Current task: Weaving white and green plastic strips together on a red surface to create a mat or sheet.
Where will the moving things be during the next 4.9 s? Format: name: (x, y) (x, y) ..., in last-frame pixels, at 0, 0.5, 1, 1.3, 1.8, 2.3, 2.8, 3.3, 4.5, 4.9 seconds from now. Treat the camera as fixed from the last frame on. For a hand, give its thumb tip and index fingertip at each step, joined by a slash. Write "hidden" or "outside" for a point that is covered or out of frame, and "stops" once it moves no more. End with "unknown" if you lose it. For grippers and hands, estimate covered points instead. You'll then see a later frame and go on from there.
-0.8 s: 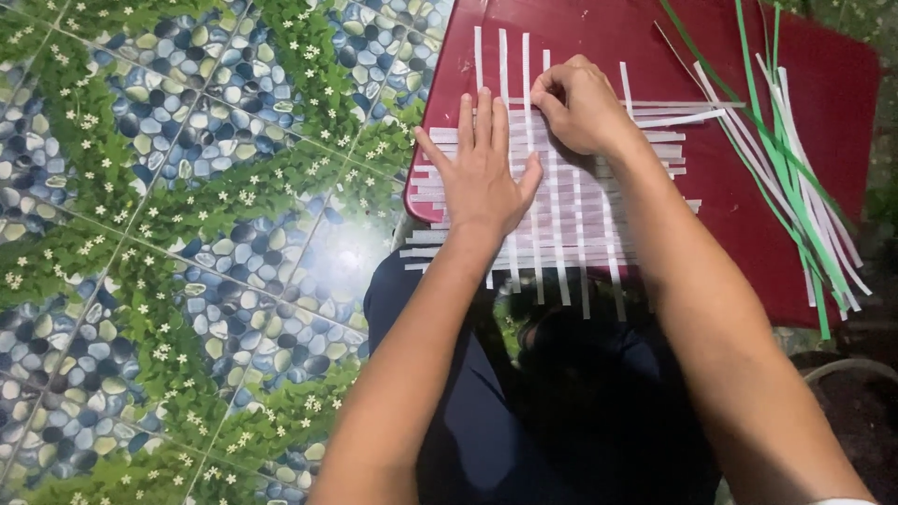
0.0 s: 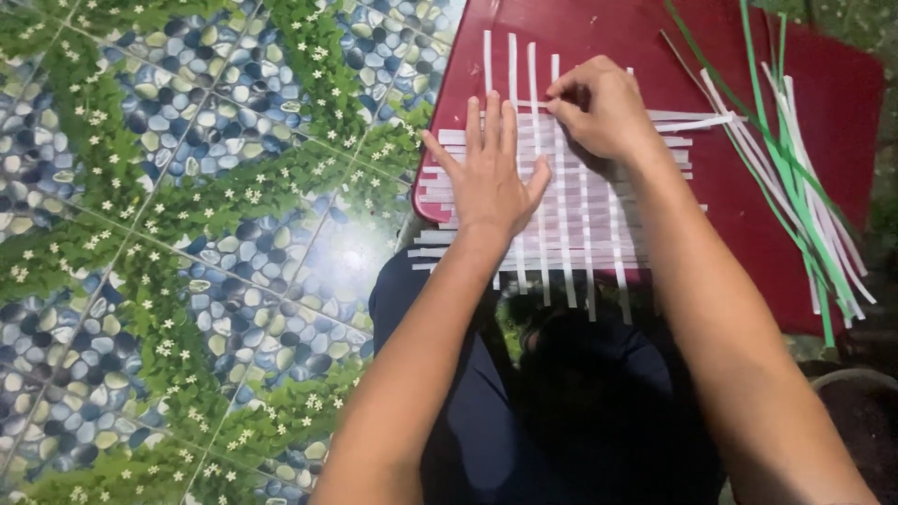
white plastic strip: (622, 111) (612, 111) (618, 116) (622, 115) (618, 104) (619, 103) (614, 104) (612, 100) (593, 95) (592, 92)
left hand: (548, 158)/(509, 99) (541, 153)/(489, 95) (549, 157)/(502, 96) (555, 152)/(510, 87) (533, 142)/(484, 91) (538, 144)/(487, 90) (536, 143)/(486, 92) (537, 141)/(490, 91) stops
right hand: (548, 103)/(549, 98) (540, 104)/(541, 107) (550, 106)/(550, 111) (558, 100)/(559, 106) (562, 93)/(558, 92) (510, 84)/(514, 82) (513, 93)/(513, 95) (509, 54)/(512, 57) (510, 62)/(506, 50) (513, 88)/(506, 72)

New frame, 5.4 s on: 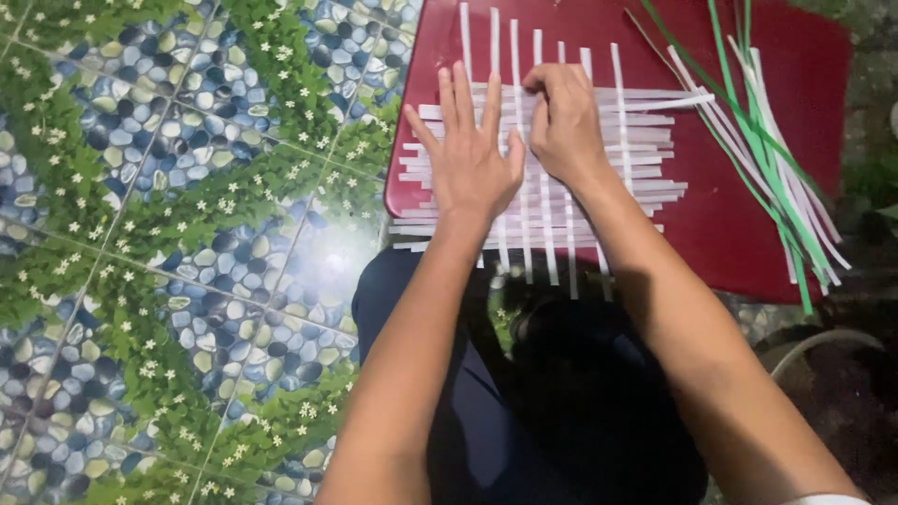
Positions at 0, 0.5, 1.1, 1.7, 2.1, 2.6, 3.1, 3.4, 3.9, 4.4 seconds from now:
left hand: (511, 130)/(494, 71) (524, 129)/(502, 78) (525, 133)/(506, 82) (522, 135)/(503, 81) (522, 132)/(498, 82) (581, 237)/(554, 174) (572, 201)/(550, 145) (572, 191)/(551, 132) (570, 194)/(549, 138) (568, 195)/(547, 139)
right hand: (551, 102)/(530, 89) (560, 103)/(539, 91) (556, 125)/(570, 86) (548, 124)/(570, 83) (548, 123)/(575, 87) (554, 118)/(569, 81) (568, 114)/(564, 86) stops

